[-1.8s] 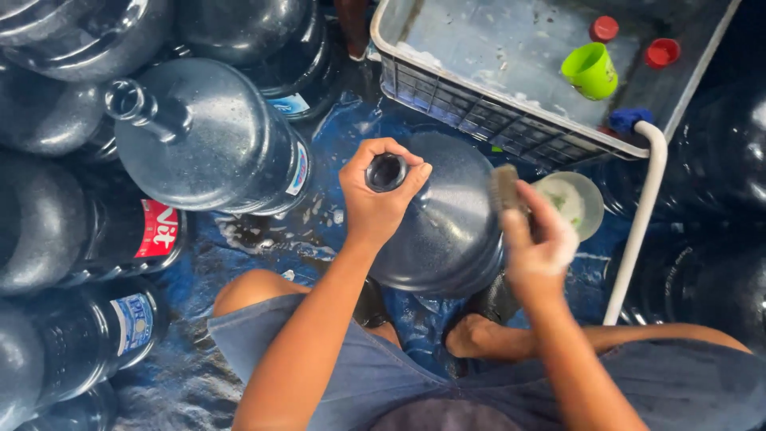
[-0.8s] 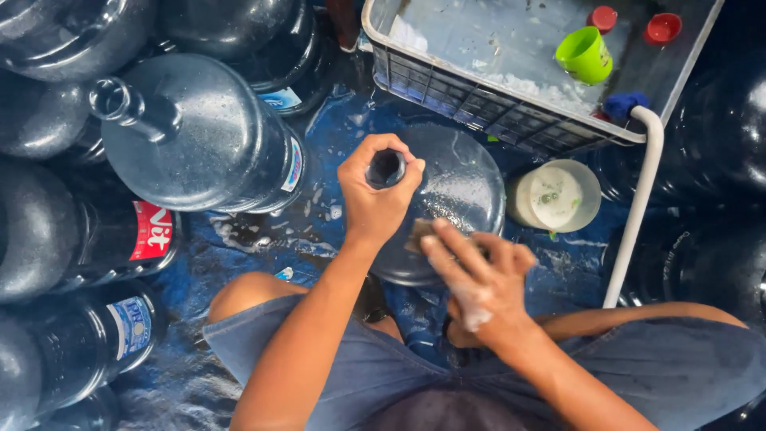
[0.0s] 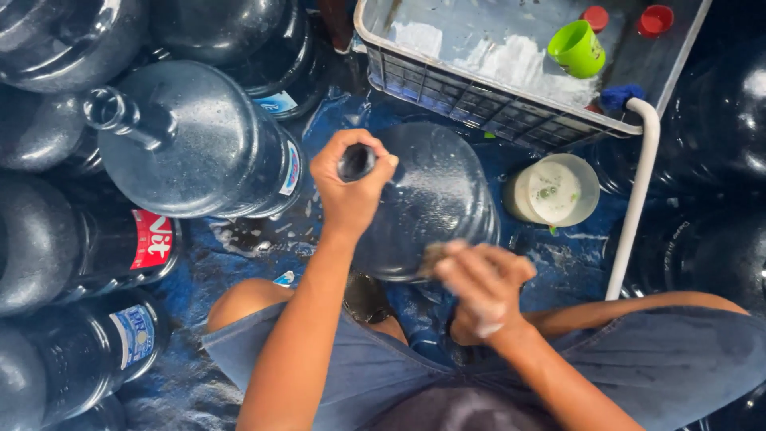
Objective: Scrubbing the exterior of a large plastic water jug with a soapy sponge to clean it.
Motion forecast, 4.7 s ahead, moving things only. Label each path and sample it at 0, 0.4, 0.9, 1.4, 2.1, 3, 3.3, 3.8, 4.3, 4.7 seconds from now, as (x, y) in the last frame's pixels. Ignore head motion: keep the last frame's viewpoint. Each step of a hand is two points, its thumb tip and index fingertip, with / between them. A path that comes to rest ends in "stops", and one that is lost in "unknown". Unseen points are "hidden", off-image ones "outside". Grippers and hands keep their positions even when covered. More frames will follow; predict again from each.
large blue plastic water jug: (421, 204) (417, 203) (408, 205) (404, 215) (401, 226) (406, 228) (419, 221) (417, 222) (415, 219) (407, 219)
soapy brown sponge: (436, 257) (445, 253) (474, 202) (456, 240) (415, 226) (411, 227) (386, 249) (459, 192) (462, 220) (439, 259)
left hand: (391, 158)/(377, 152) (378, 152)/(360, 146) (383, 153)/(366, 142) (381, 171)/(361, 150) (395, 192)/(377, 167) (407, 195)/(399, 175) (407, 179)/(397, 165) (405, 176)/(394, 165) (393, 171)/(377, 158) (380, 168)/(363, 155)
right hand: (466, 306)/(435, 263) (464, 283)/(438, 258) (482, 235)/(477, 205) (474, 259)/(452, 236) (455, 258)/(409, 230) (455, 265)/(407, 230) (433, 295)/(387, 249) (470, 250)/(439, 207) (482, 241)/(479, 211) (467, 278)/(452, 247)

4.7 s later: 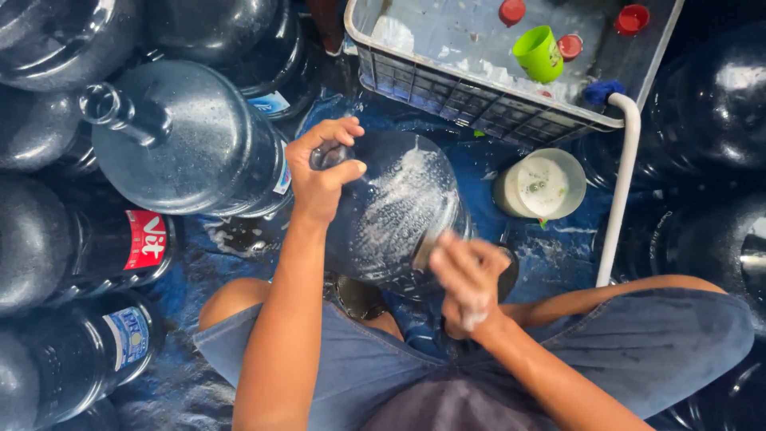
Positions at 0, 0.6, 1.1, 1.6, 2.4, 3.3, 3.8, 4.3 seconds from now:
large blue plastic water jug: (395, 213) (388, 203) (391, 200) (391, 196) (411, 204) (398, 208) (389, 212) (384, 208)
soapy brown sponge: (427, 251) (447, 209) (406, 254) (452, 197) (518, 164) (407, 173) (402, 155) (441, 187)
left hand: (368, 164)/(351, 151) (353, 151)/(333, 139) (340, 145)/(322, 135) (352, 148)/(334, 137) (375, 196)/(360, 160) (391, 167)/(372, 144) (385, 172)/(368, 149) (354, 153)/(326, 130)
right hand: (455, 270)/(439, 239) (451, 238)/(452, 214) (423, 277)/(403, 261) (461, 240)/(445, 207) (519, 167)/(534, 164) (436, 240)/(404, 181) (441, 206)/(416, 153) (458, 237)/(428, 197)

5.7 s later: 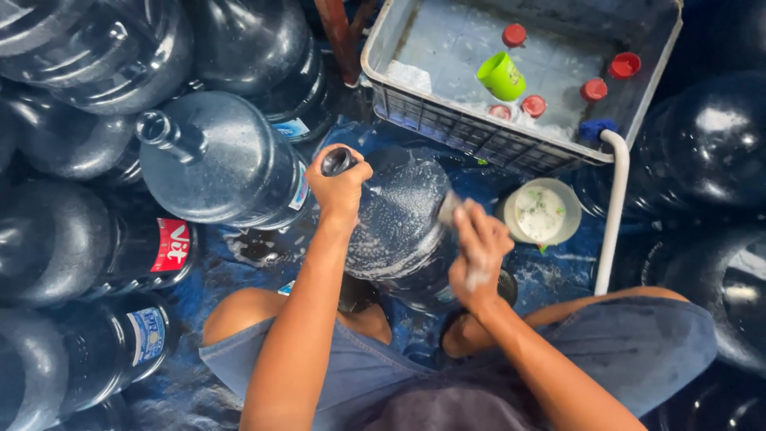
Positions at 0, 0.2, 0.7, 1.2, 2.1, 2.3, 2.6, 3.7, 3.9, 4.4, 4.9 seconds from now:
large blue plastic water jug: (401, 223) (399, 222) (401, 231) (406, 221) (407, 232) (401, 227) (401, 234) (415, 249) (417, 253) (413, 251) (409, 241)
soapy brown sponge: (450, 210) (418, 253) (452, 211) (397, 244) (466, 209) (427, 259) (414, 260) (438, 191) (447, 187) (431, 183) (409, 234)
left hand: (367, 173)/(354, 156) (368, 173)/(354, 156) (369, 179)/(352, 158) (362, 172)/(343, 152) (381, 191)/(368, 167) (373, 189)/(358, 164) (375, 194)/(360, 169) (405, 212)/(401, 192) (406, 210)/(403, 192) (407, 210)/(402, 191) (399, 190)/(386, 165)
right hand: (461, 254)/(441, 224) (446, 270)/(422, 244) (470, 246)/(448, 212) (431, 281)/(410, 241) (478, 244)/(464, 211) (459, 272)/(433, 249) (446, 270)/(418, 253) (448, 233)/(439, 191) (436, 218)/(438, 188) (427, 214)/(429, 181) (446, 266)/(428, 226)

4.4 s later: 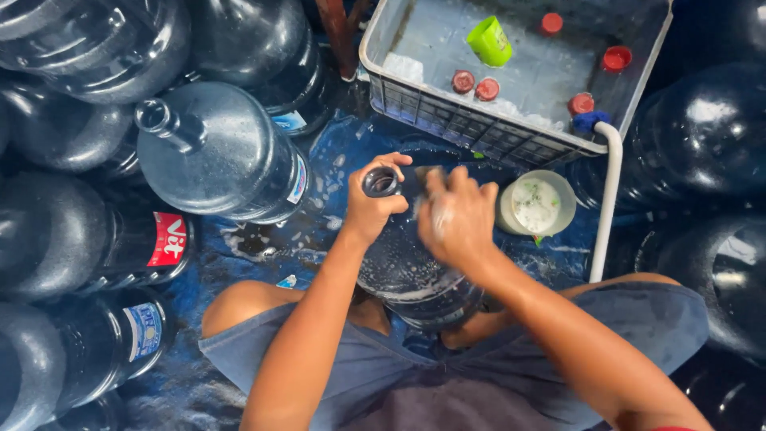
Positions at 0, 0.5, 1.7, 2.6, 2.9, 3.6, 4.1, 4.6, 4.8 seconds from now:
large blue plastic water jug: (413, 247) (409, 237) (399, 239) (398, 233) (399, 221) stops
soapy brown sponge: (430, 178) (409, 229) (444, 211) (402, 270) (404, 249) (389, 240) (454, 203) (407, 262) (459, 208)
left hand: (406, 206)/(401, 187) (398, 186)/(385, 161) (368, 168)/(348, 155) (363, 168)/(344, 155) (366, 180)/(351, 159) (381, 186)/(366, 158) (375, 185)/(360, 158) (366, 182)/(350, 156) (370, 188)/(354, 160)
right hand: (426, 210)/(428, 177) (446, 261)/(427, 221) (457, 247)/(443, 212) (417, 283)/(400, 267) (444, 263)/(417, 236) (435, 255)/(391, 231) (458, 242)/(440, 209) (439, 276)/(419, 248) (468, 242)/(460, 212)

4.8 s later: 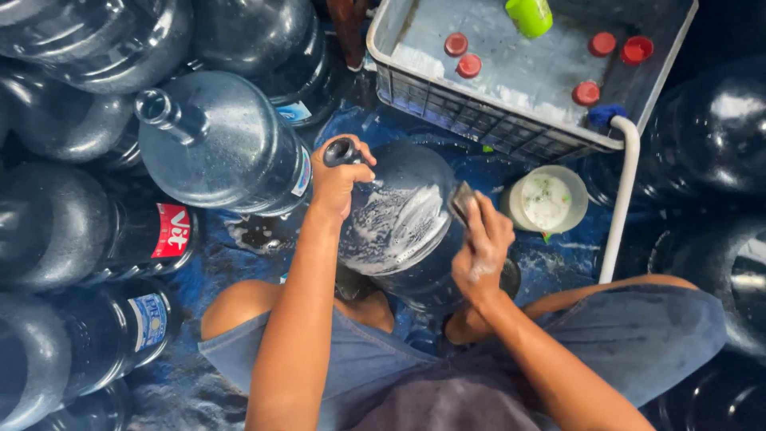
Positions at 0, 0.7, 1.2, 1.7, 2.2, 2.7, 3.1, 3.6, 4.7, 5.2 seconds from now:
large blue plastic water jug: (401, 218) (401, 230) (404, 233) (411, 237) (411, 235) (414, 231) (425, 210) (420, 202) (412, 202) (404, 208)
soapy brown sponge: (462, 202) (454, 198) (414, 203) (418, 217) (443, 199) (541, 182) (532, 203) (497, 182) (435, 246) (456, 202)
left hand: (371, 180)/(355, 152) (378, 194)/(367, 162) (409, 183)/(393, 175) (416, 193)/(403, 183) (407, 188)/(395, 182) (394, 193)/(379, 180) (391, 203)/(386, 174) (374, 153)/(351, 140) (354, 154)/(338, 147) (362, 159)/(345, 150)
right hand: (472, 237)/(464, 206) (472, 237)/(459, 197) (455, 250)/(408, 207) (448, 253)/(433, 199) (471, 248)/(432, 208) (548, 197)/(542, 173) (533, 203)/(536, 203) (517, 204)/(508, 172) (448, 272)/(427, 252) (470, 249)/(447, 219)

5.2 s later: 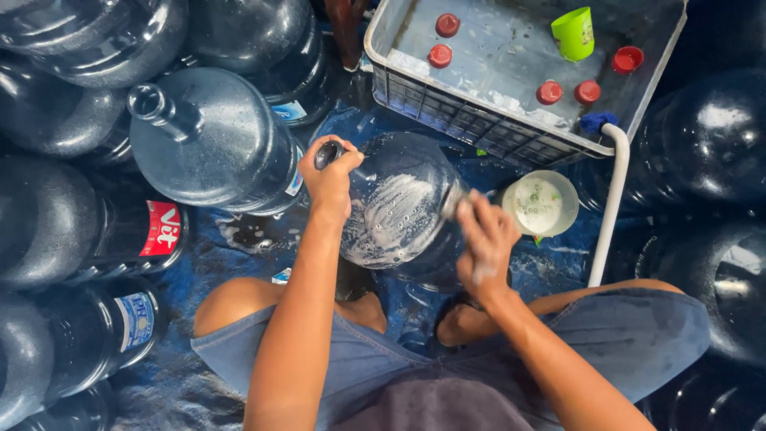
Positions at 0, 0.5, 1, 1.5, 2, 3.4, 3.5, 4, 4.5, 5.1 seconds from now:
large blue plastic water jug: (401, 206) (402, 210) (404, 224) (411, 229) (413, 242) (405, 225) (404, 216) (400, 224) (397, 217) (401, 229)
soapy brown sponge: (454, 201) (443, 197) (410, 218) (414, 198) (443, 181) (428, 223) (404, 253) (456, 202) (445, 212) (452, 201)
left hand: (361, 156)/(345, 147) (367, 158)/(350, 146) (391, 183)/(378, 164) (400, 184)/(390, 170) (404, 203)/(397, 182) (385, 177)/(375, 160) (379, 178)/(369, 159) (373, 179)/(359, 159) (364, 169)/(349, 151) (370, 185)/(360, 163)
right hand: (466, 248)/(444, 217) (475, 236)/(454, 194) (453, 258)/(412, 221) (458, 232)/(423, 188) (472, 219)/(436, 179) (470, 245)/(441, 209) (443, 277)/(410, 251) (462, 253)/(448, 218) (459, 241)/(455, 213) (476, 249)/(445, 217)

